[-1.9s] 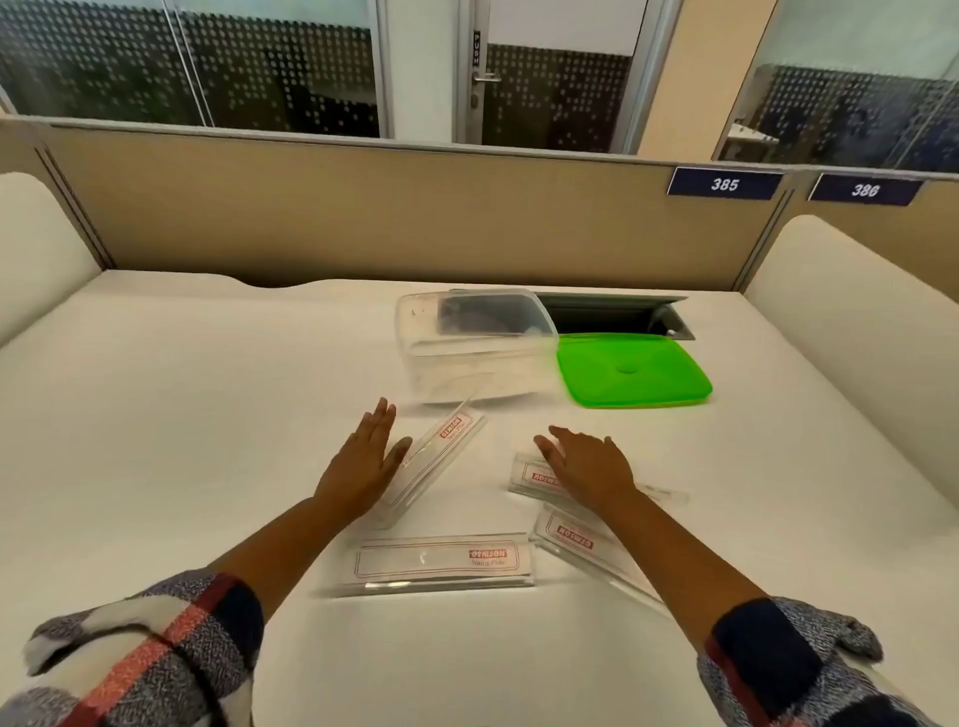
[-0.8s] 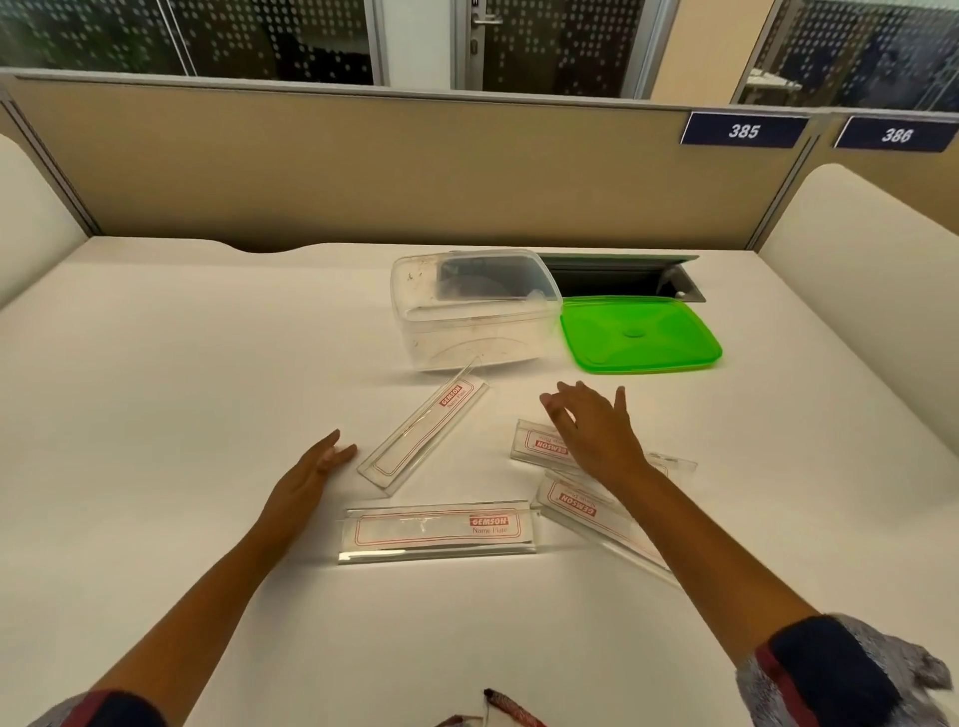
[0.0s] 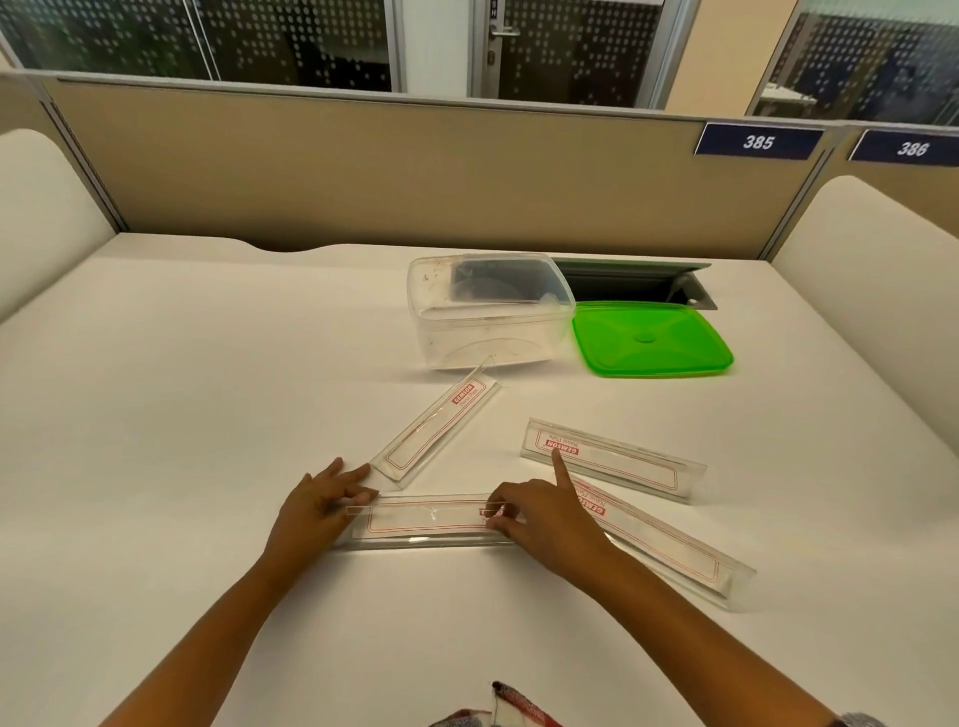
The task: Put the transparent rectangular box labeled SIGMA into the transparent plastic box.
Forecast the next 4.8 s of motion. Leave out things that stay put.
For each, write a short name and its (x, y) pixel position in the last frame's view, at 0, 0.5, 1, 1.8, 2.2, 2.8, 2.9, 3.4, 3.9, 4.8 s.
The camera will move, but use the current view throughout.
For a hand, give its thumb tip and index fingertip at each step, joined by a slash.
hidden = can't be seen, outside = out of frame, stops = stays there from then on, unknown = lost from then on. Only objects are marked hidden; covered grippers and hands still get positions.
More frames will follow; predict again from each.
clear name plate labeled SIGMA: (432, 520) (435, 476) (459, 428) (494, 289) (493, 288) (490, 303) (489, 306) (492, 311) (494, 314) (491, 301)
left hand: (364, 495)/(378, 490) (340, 452)/(363, 451) (353, 409)/(365, 415) (406, 273)/(410, 284) (435, 278)/(429, 283) (446, 276)/(441, 273) (448, 277)/(441, 277) (454, 279)/(445, 286) (479, 310)/(463, 290) (471, 274)/(473, 254)
right hand: (482, 508)/(483, 500) (477, 483)/(471, 462) (510, 387)/(503, 378) (587, 245)/(571, 266) (559, 255)/(569, 267) (550, 293)/(552, 289) (550, 295)/(551, 284) (545, 299)/(552, 284) (528, 309)/(525, 290) (525, 285)/(532, 256)

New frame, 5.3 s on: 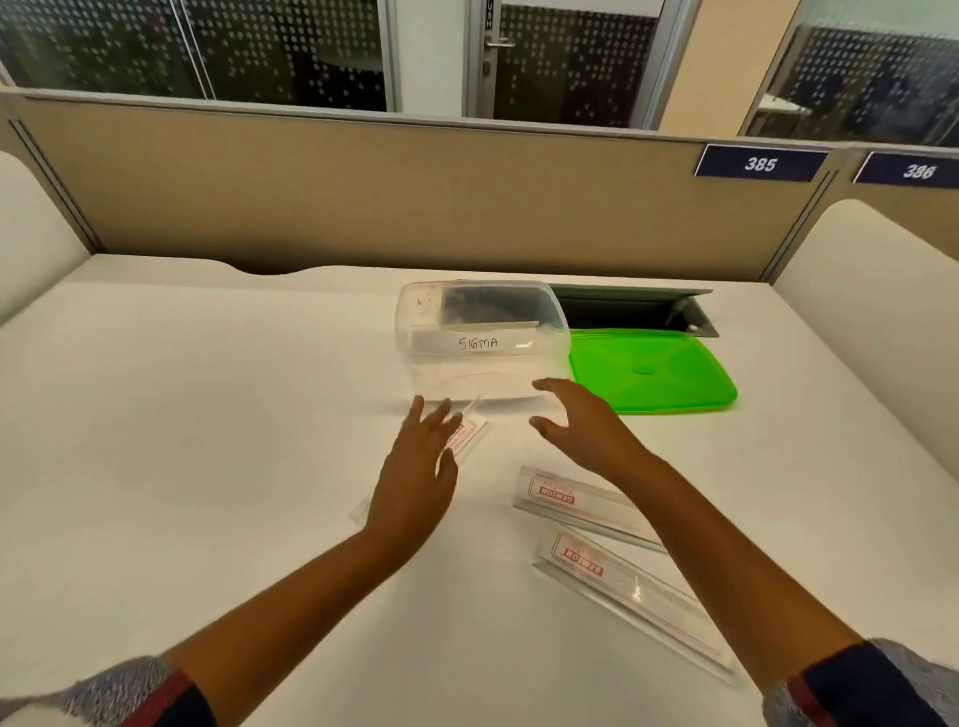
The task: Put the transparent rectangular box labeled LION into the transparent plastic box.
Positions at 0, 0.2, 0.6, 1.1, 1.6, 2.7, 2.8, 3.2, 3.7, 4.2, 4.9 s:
clear name plate labeled LION: (635, 597) (635, 597) (635, 597) (640, 605) (593, 578) (497, 413) (497, 396) (481, 313) (475, 287) (474, 329) (480, 341)
left hand: (449, 445)/(457, 406) (494, 508)/(511, 472) (535, 548)/(524, 507) (532, 556)/(534, 547) (517, 521)/(515, 532) (399, 396)/(408, 397) (393, 386)/(405, 387) (391, 338)/(388, 323) (400, 316)/(392, 298) (400, 327)/(403, 312) (427, 322)/(424, 324)
right hand: (531, 422)/(532, 386) (555, 447)/(546, 434) (584, 517)/(578, 513) (537, 517)/(556, 530) (525, 509)/(545, 506) (603, 400)/(607, 382) (603, 391)/(613, 367) (572, 332)/(590, 297) (555, 313)/(559, 287) (546, 316)/(552, 316) (560, 318)/(557, 327)

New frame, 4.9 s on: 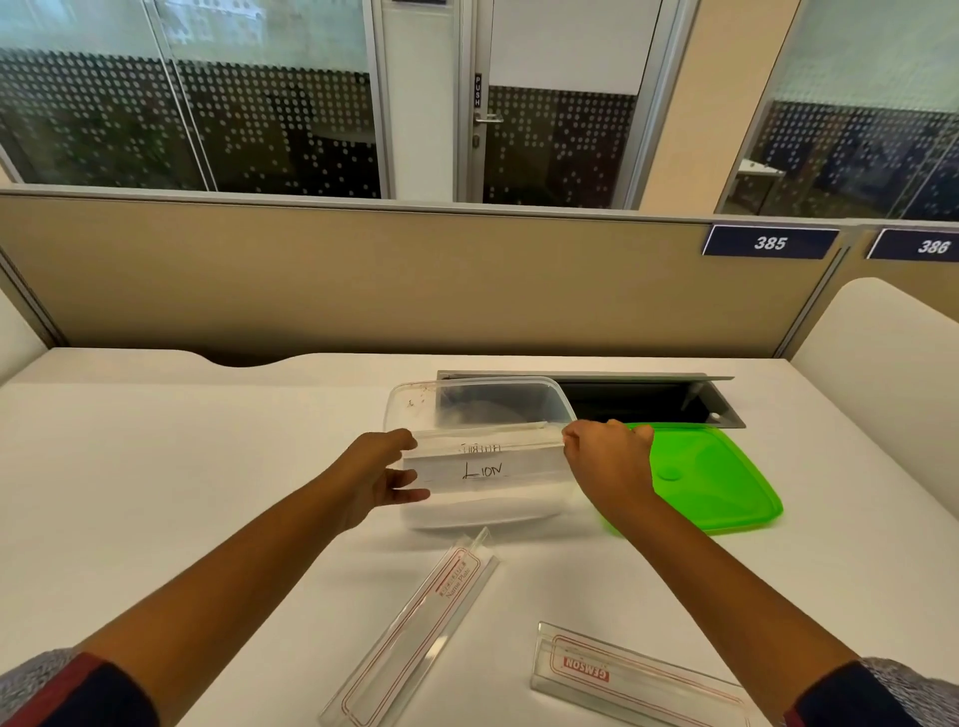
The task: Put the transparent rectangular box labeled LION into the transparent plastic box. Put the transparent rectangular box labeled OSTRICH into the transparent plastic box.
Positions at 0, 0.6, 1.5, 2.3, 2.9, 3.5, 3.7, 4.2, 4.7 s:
clear name plate labeled LION: (484, 462) (485, 481) (482, 496) stops
clear name plate labeled OSTRICH: (412, 637) (412, 637) (412, 637) (412, 637) (412, 630) (387, 596) (410, 586) (431, 580) (438, 574)
left hand: (421, 447)/(417, 444) (444, 435)/(427, 454) (423, 453)/(423, 474) outside/(322, 695) (332, 725)/outside (274, 680)/(293, 684) (278, 673)/(299, 687) (296, 652)/(315, 669) (297, 625)/(316, 630)
right hand: (576, 430)/(572, 438) (554, 437)/(561, 439) (552, 457)/(556, 440) outside/(448, 696) outside (490, 656)/(480, 616) (507, 617)/(510, 564) (536, 595)/(548, 549) (568, 586)/(562, 573)

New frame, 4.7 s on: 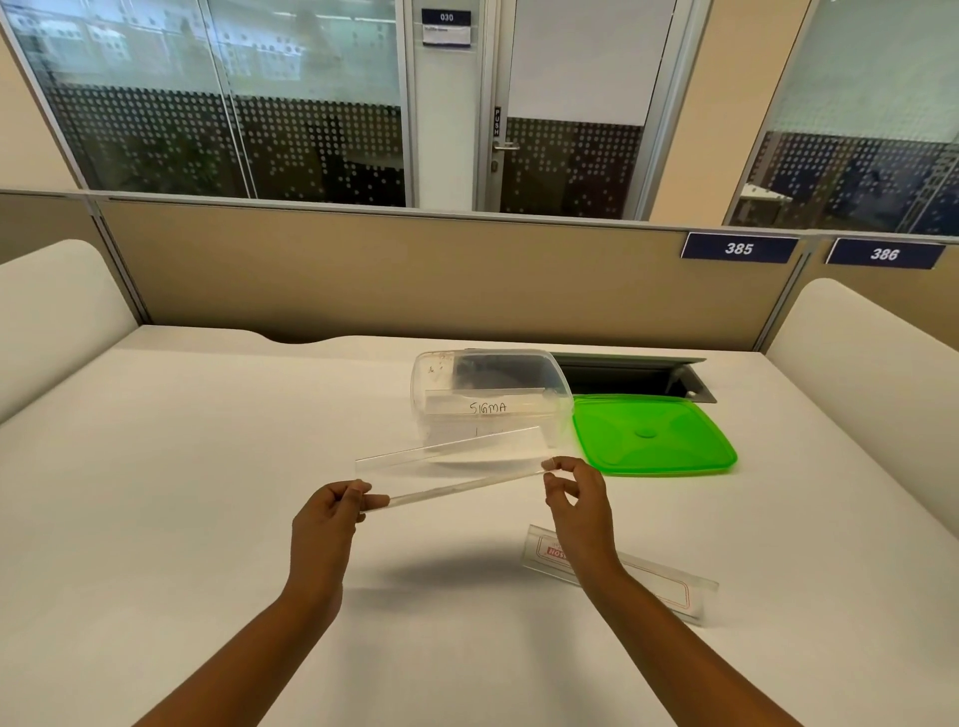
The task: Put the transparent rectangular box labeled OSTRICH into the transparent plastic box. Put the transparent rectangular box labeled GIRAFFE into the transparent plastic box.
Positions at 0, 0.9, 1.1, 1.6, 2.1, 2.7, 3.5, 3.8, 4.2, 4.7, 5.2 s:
clear name plate labeled OSTRICH: (454, 466) (466, 429) (473, 407) (488, 387) (487, 394) (495, 407) (490, 432) stops
clear name plate labeled GIRAFFE: (625, 577) (625, 577) (625, 577) (625, 577) (625, 577) (625, 577) (625, 577) (625, 577) (625, 577) (625, 577) (611, 563)
left hand: (357, 483)/(370, 486) (360, 408)/(380, 406) (372, 384)/(389, 384) (399, 377)/(417, 370) (393, 383)/(406, 370) (418, 392)/(422, 392) (434, 402)/(421, 391) (433, 421)/(433, 399) (446, 532)/(448, 505) (445, 589)/(448, 572) (450, 583)/(453, 542)
right hand: (549, 478)/(544, 466) (557, 421)/(554, 422) (563, 398)/(562, 397) (571, 370)/(564, 370) (567, 384)/(562, 376) (570, 391)/(567, 390) (555, 400)/(561, 393) (543, 420)/(542, 398) (514, 511)/(503, 484) (538, 577)/(529, 530) (531, 539)/(505, 531)

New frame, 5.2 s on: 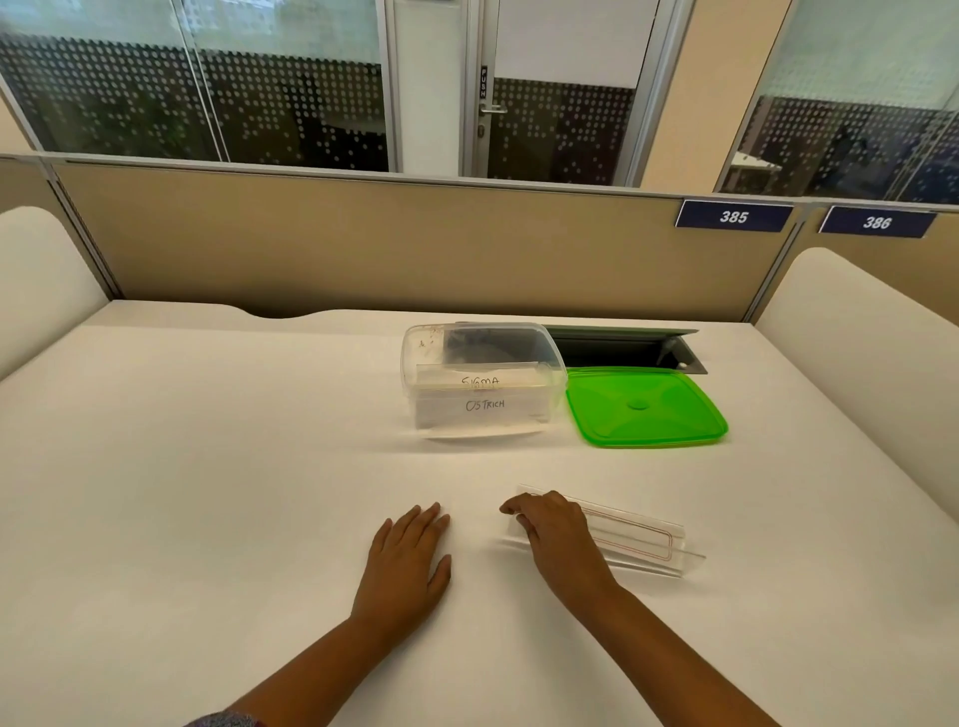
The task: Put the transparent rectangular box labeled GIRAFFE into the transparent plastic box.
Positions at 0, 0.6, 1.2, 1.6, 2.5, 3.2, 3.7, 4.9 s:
clear name plate labeled GIRAFFE: (605, 534) (555, 545) (487, 496) (480, 464) (491, 371) (492, 347) (478, 367) (481, 373)
left hand: (446, 557)/(448, 517) (476, 538)/(475, 521) (413, 479)/(416, 485) (393, 450)/(397, 447) (402, 344)/(393, 336) (400, 350)/(408, 329) (394, 360)/(401, 346) (427, 394)/(430, 358)
right hand: (526, 512)/(500, 505) (471, 520)/(439, 500) (539, 506)/(538, 494) (558, 454)/(571, 451) (572, 353)/(578, 355) (570, 323)/(565, 327) (550, 337)/(548, 346) (530, 359)/(526, 350)

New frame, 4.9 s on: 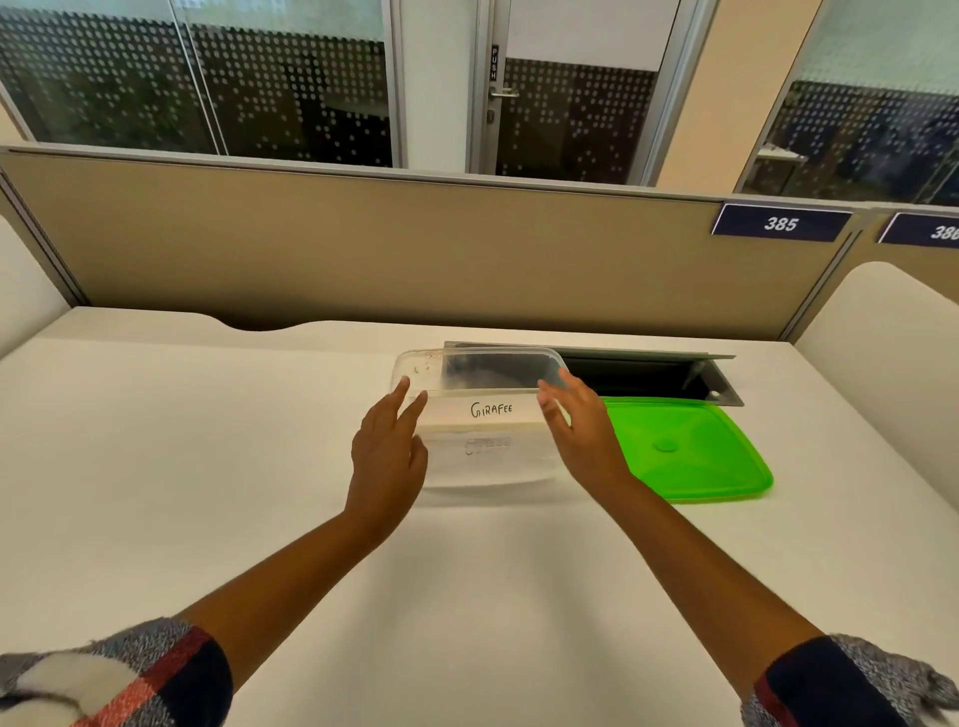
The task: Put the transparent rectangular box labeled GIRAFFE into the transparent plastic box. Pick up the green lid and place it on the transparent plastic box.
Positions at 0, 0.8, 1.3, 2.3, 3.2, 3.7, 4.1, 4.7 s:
green plastic lid: (673, 447) (673, 447) (673, 447) (711, 515) (564, 541) (487, 481) (498, 419) (494, 402)
left hand: (418, 444)/(422, 399) (408, 597)/(411, 540) (412, 597)/(413, 543) (412, 597)/(415, 543) (455, 547)/(462, 533) (361, 443)/(387, 470) (395, 365)/(402, 389) (404, 355)/(390, 352)
right hand: (542, 402)/(537, 388) (510, 592)/(522, 536) (534, 565)/(551, 517) (645, 569)/(619, 540) (464, 518)/(444, 507) (574, 437)/(596, 408) (574, 365)/(574, 360) (554, 349)/(564, 356)

